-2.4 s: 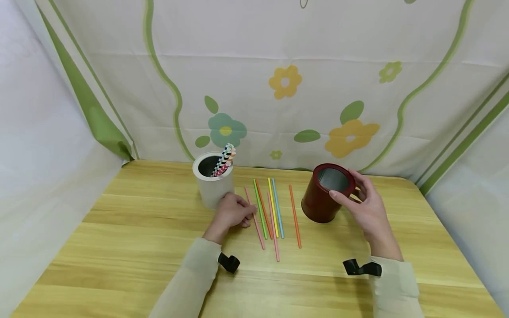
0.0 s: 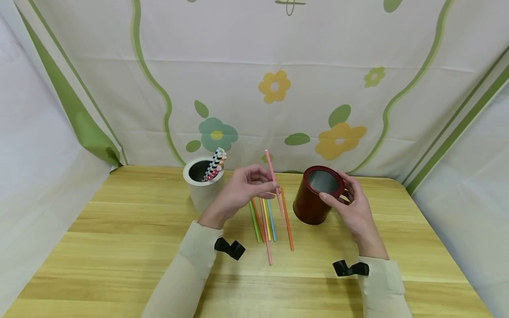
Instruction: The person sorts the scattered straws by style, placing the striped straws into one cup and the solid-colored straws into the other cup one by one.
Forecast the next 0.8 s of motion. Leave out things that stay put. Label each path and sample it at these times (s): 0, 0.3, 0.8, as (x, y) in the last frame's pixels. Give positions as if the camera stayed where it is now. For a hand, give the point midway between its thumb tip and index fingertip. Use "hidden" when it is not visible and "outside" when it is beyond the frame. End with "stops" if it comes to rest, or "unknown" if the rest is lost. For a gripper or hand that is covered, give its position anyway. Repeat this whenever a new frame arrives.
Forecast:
pink straw: (275, 185) (277, 178) (291, 165)
left hand: (275, 184) (277, 176) (290, 164)

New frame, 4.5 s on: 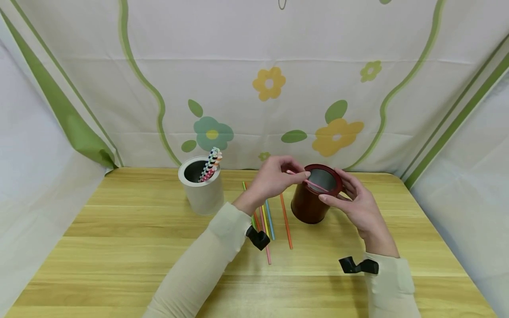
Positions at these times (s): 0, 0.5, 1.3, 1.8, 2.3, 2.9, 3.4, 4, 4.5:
green straw: (253, 217) (253, 217) (253, 217) (253, 217) (254, 212) (252, 211) (251, 211) (257, 205) (270, 202)
left hand: (308, 176) (302, 178) (259, 207) (251, 210) (252, 208) (251, 207) (251, 207) (258, 199) (268, 200)

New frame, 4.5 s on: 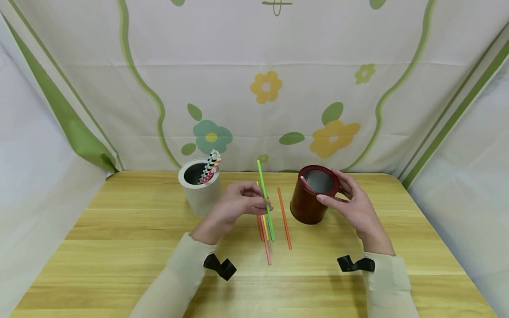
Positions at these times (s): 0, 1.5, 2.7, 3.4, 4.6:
green straw: (266, 200) (289, 172) (300, 179) (305, 180) (304, 179)
left hand: (266, 200) (290, 174) (305, 186) (302, 186) (260, 205)

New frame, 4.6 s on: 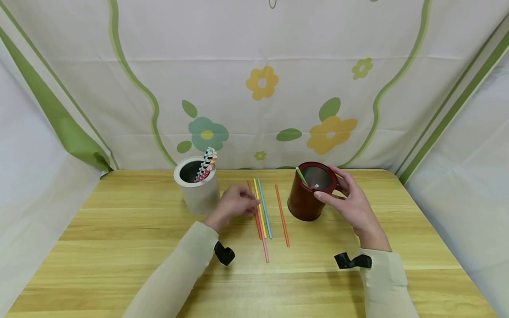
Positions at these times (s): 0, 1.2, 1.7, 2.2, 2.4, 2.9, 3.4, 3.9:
orange straw: (255, 212) (257, 210) (256, 210) (255, 210) (253, 209) (250, 209) (253, 200) (260, 180)
left hand: (258, 203) (259, 209) (258, 208) (256, 206) (254, 206) (251, 206) (255, 196) (264, 181)

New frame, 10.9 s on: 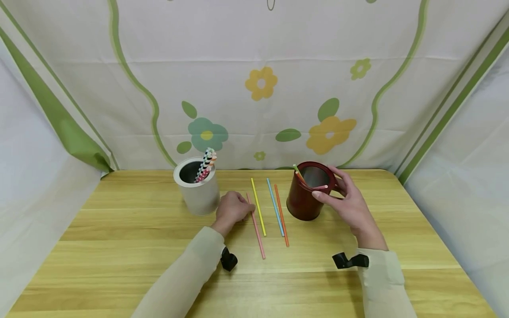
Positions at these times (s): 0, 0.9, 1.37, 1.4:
left hand: (250, 210) (248, 207) (249, 200) (250, 200)

